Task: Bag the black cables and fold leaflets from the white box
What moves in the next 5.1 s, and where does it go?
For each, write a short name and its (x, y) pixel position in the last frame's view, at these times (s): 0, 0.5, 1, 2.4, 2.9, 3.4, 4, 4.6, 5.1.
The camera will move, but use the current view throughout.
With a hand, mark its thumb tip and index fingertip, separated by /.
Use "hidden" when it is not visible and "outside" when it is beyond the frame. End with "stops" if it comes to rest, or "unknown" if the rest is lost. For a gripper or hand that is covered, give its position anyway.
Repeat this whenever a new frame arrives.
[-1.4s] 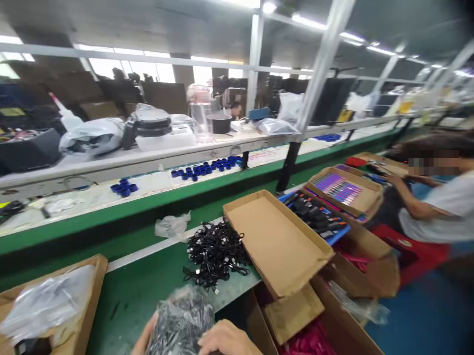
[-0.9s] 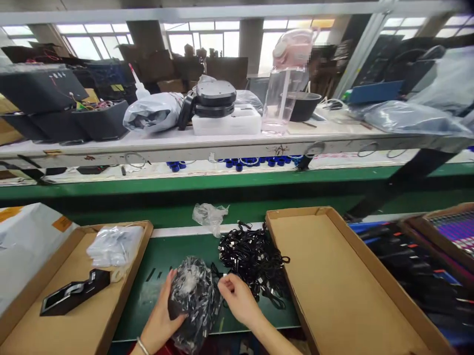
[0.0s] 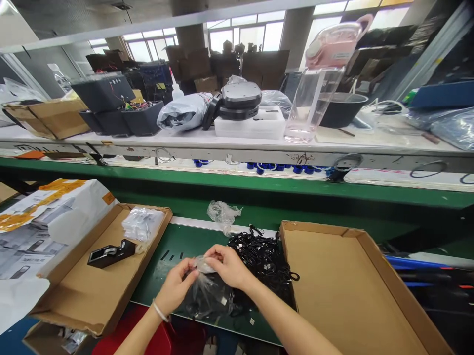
clear plastic bag for black cables: (206, 291) (187, 281) (182, 272) (189, 263) (192, 270) (193, 270) (195, 274) (194, 271) (190, 270)
left hand: (200, 268)/(201, 270) (189, 256)/(187, 255) (193, 234)/(191, 244) (208, 241)/(212, 236) (209, 244)/(212, 243) (208, 245)/(209, 233) (209, 249)/(214, 245) (207, 240)/(210, 243) (207, 243)/(205, 250)
right hand: (211, 258)/(208, 260) (192, 307)/(193, 264) (189, 251)/(191, 250) (210, 243)/(208, 239) (208, 241)/(212, 248) (213, 246)/(208, 247) (210, 252)/(210, 250) (211, 247)/(208, 249) (209, 245)/(204, 247)

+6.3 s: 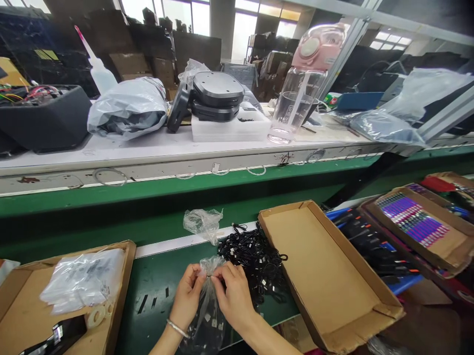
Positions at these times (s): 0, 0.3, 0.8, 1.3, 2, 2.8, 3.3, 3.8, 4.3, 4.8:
clear plastic bag for black cables: (207, 316) (205, 314) (204, 313) (206, 307) (194, 303) (204, 292) (215, 284) (220, 268) (255, 243) (315, 257)
left hand: (207, 272)/(205, 272) (198, 272)/(197, 271) (198, 268)/(198, 267) (198, 267)/(197, 267) (185, 278)/(185, 281) unknown
right hand: (217, 278)/(213, 283) (210, 275)/(207, 282) (210, 273)/(207, 276) (214, 272)/(212, 278) (203, 293)/(201, 287) (229, 320)/(229, 328) (258, 271)/(262, 282) (276, 240)/(280, 257) (331, 230)/(320, 226) (377, 247)/(367, 243)

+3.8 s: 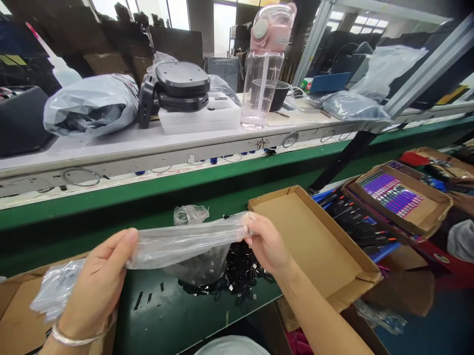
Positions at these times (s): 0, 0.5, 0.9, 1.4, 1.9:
clear plastic bag for black cables: (193, 248) (238, 227) (298, 236) (230, 242) (219, 227)
left hand: (131, 237)/(146, 228) (208, 262)/(178, 237) (226, 252)/(213, 232) (215, 247)/(219, 234) (231, 264)/(213, 234)
right hand: (245, 219)/(249, 233) (305, 207)/(295, 205) (349, 219)/(341, 216) (229, 236)/(224, 234) (239, 197)/(239, 206)

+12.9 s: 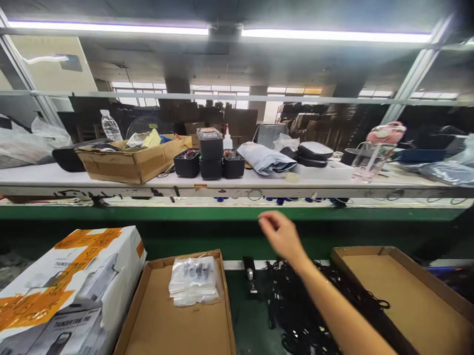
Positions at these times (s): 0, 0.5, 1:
stack of small clear plastic bags: (195, 280) (193, 290) (192, 297)

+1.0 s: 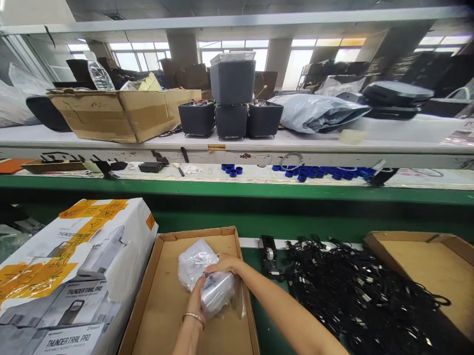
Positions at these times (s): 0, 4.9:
stack of small clear plastic bags: (206, 277) (219, 281)
left hand: (207, 275)/(213, 277) (222, 283)/(219, 282)
right hand: (210, 266)/(214, 265) (260, 304)/(258, 304)

